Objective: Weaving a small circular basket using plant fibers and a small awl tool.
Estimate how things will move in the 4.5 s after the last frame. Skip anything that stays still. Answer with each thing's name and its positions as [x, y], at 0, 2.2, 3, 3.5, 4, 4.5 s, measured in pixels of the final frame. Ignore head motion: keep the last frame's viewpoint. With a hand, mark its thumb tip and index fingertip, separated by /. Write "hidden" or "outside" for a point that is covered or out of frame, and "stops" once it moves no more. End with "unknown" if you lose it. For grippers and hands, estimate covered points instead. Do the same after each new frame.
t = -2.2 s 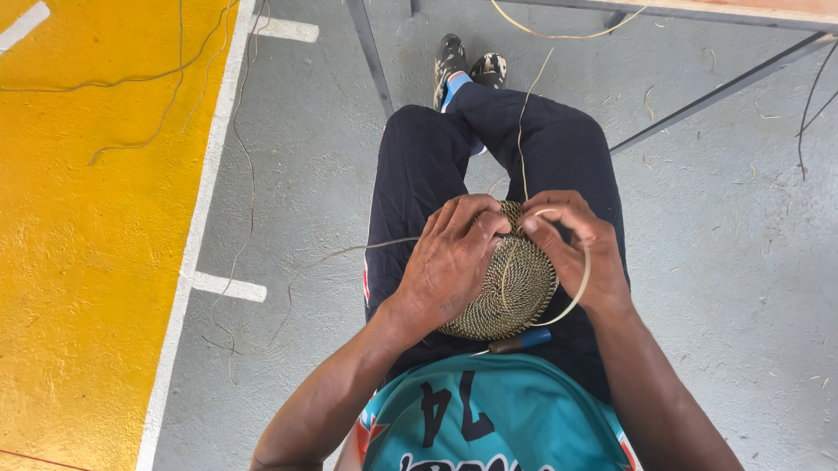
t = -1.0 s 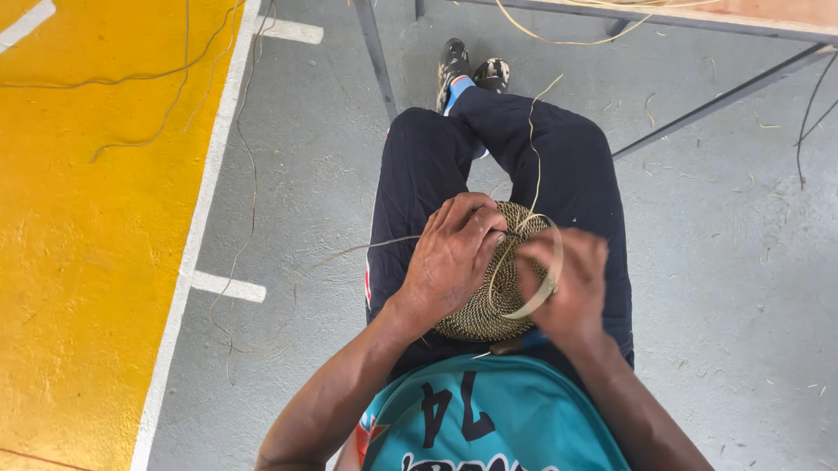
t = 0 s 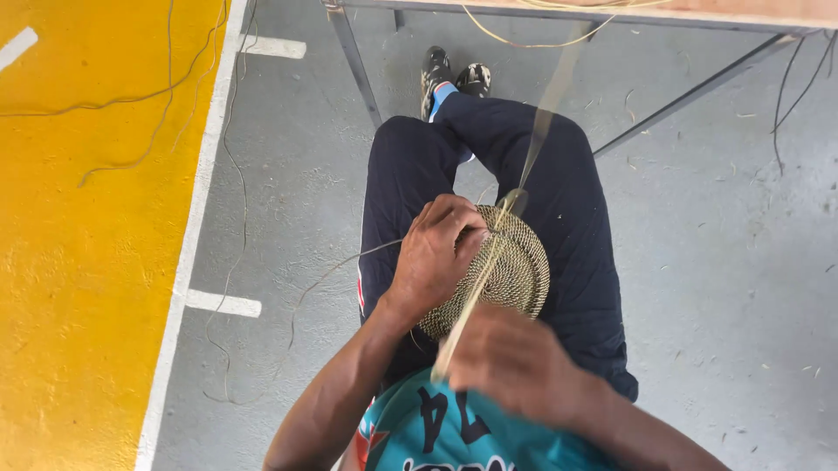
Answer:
pale plant fiber strand: [471, 301] hidden hidden [568, 130] [442, 296] [582, 152]

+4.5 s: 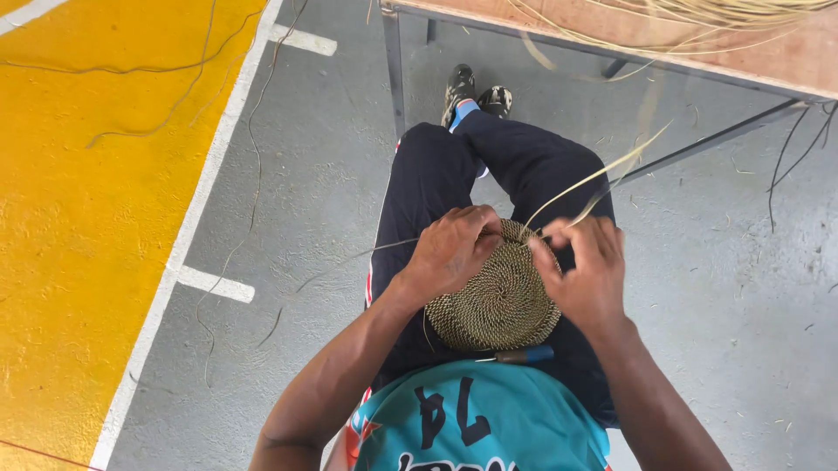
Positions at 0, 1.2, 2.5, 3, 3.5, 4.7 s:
pale plant fiber strand: [596, 177] [553, 134] [526, 250] [574, 224] [574, 227] [527, 231]
right hand: [536, 238]/[555, 231] [515, 262]/[516, 251] [525, 220]/[522, 208] [547, 226]/[546, 218] [543, 232]/[542, 224] [500, 293]/[498, 283]

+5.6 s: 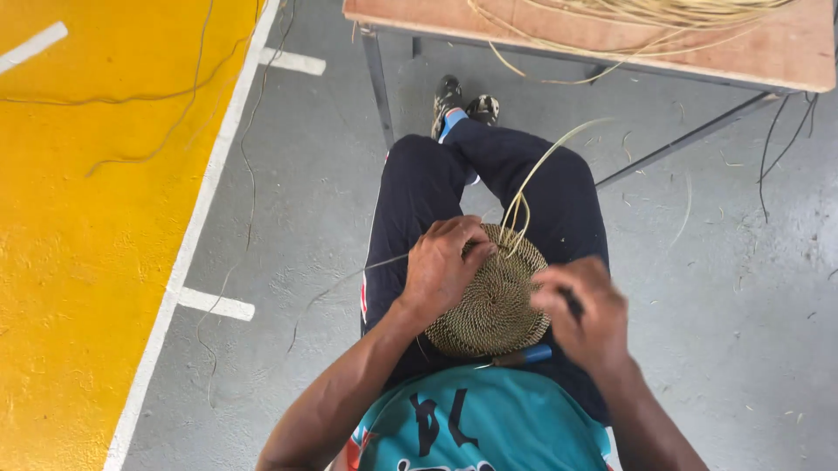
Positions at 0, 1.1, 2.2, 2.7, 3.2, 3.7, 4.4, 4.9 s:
pale plant fiber strand: [530, 183] [462, 256] [566, 177] [597, 205] [545, 114] [579, 304] [628, 331] [611, 330]
right hand: [516, 312]/[526, 278] [444, 341]/[444, 330] [546, 258]/[548, 248] [633, 193]/[634, 193] [689, 195]/[715, 182] [507, 242]/[502, 228] [554, 226]/[556, 216] [531, 251]/[535, 241]

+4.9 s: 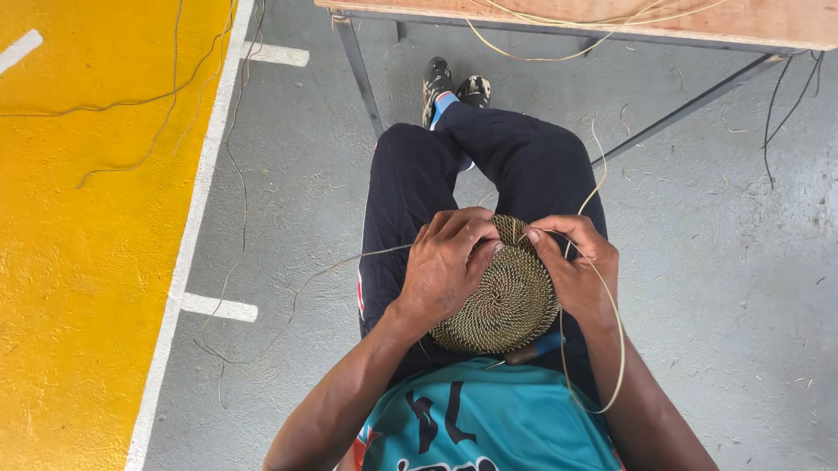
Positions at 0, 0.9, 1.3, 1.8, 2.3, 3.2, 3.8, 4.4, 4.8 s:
small round woven basket: [495, 284] [494, 282] [487, 283] [487, 283] [482, 282] [482, 282] [475, 278] stops
pale plant fiber strand: [615, 314] [641, 310] [628, 248] [636, 288] [615, 288] [617, 280] [615, 271] [628, 260] [594, 210]
left hand: [498, 246]/[490, 236] [499, 242]/[497, 223] [516, 239]/[512, 231] [506, 229]/[498, 224] [506, 230]/[496, 230] [488, 243]/[480, 223] [492, 243]/[486, 218] [483, 255]/[459, 245] [484, 240]/[488, 231]
right hand: [532, 234]/[536, 224] [533, 236]/[530, 231] [532, 236]/[526, 235] [518, 239]/[518, 235] [512, 238]/[511, 233] [519, 232]/[515, 230] [520, 237]/[522, 238] [512, 245]/[526, 245] [533, 248]/[543, 233]

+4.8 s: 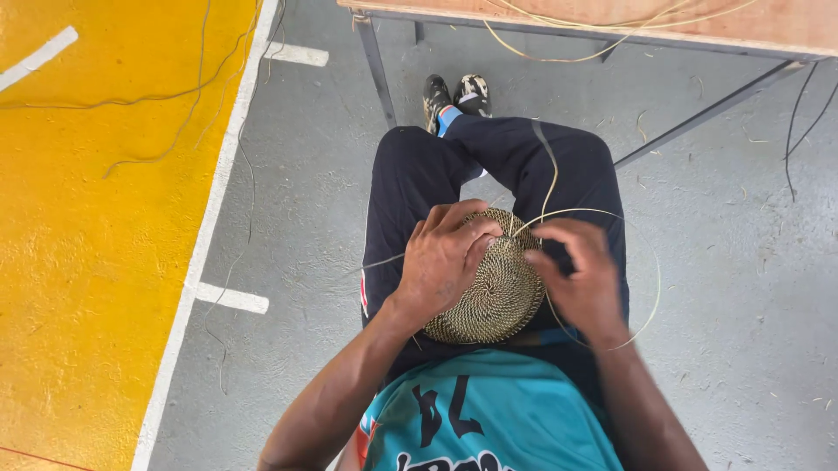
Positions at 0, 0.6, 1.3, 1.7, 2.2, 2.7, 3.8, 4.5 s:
pale plant fiber strand: [602, 213] [607, 190] [572, 185] [580, 237] [578, 238] [577, 239] [568, 251] [565, 235]
left hand: [490, 239]/[494, 231] [472, 248]/[496, 228] [474, 247]/[500, 227] [476, 245]/[498, 222] [475, 245]/[498, 224] [471, 248]/[500, 224] [486, 241]/[488, 223] [488, 242]/[489, 224]
right hand: [540, 250]/[550, 235] [500, 255]/[501, 239] [533, 224]/[528, 205] [527, 222]/[524, 212] [521, 226]/[521, 217] [520, 225]/[520, 214] [514, 235]/[514, 226] [517, 230]/[514, 219]

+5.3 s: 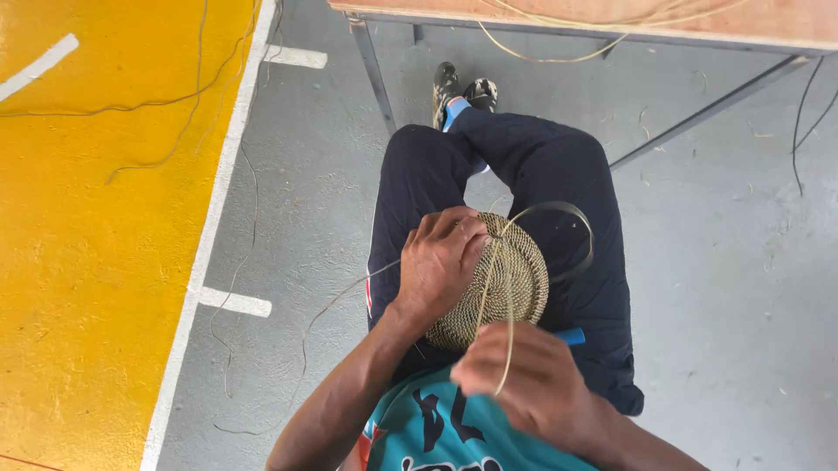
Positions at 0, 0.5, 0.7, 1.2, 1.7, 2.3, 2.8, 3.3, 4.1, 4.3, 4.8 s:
pale plant fiber strand: [509, 307] [495, 314] [607, 269] [537, 265] [595, 122] [592, 160] [566, 125] [518, 160] [511, 150] [508, 168] [471, 325]
left hand: [483, 240]/[478, 233] [483, 239]/[478, 233] [484, 239]/[479, 233] [483, 242]/[479, 235] [485, 244]/[480, 236] [478, 238]/[475, 228] [481, 238]/[479, 228] [472, 244]/[501, 225] stops
right hand: [480, 348]/[470, 339] [469, 376]/[463, 361] [474, 353]/[471, 321] [486, 294]/[485, 282] [524, 277]/[520, 268] [502, 286]/[506, 278] [509, 235]/[511, 229] [511, 242]/[510, 232] [494, 260]/[495, 254] [484, 302]/[488, 284] [431, 428]/[417, 410]

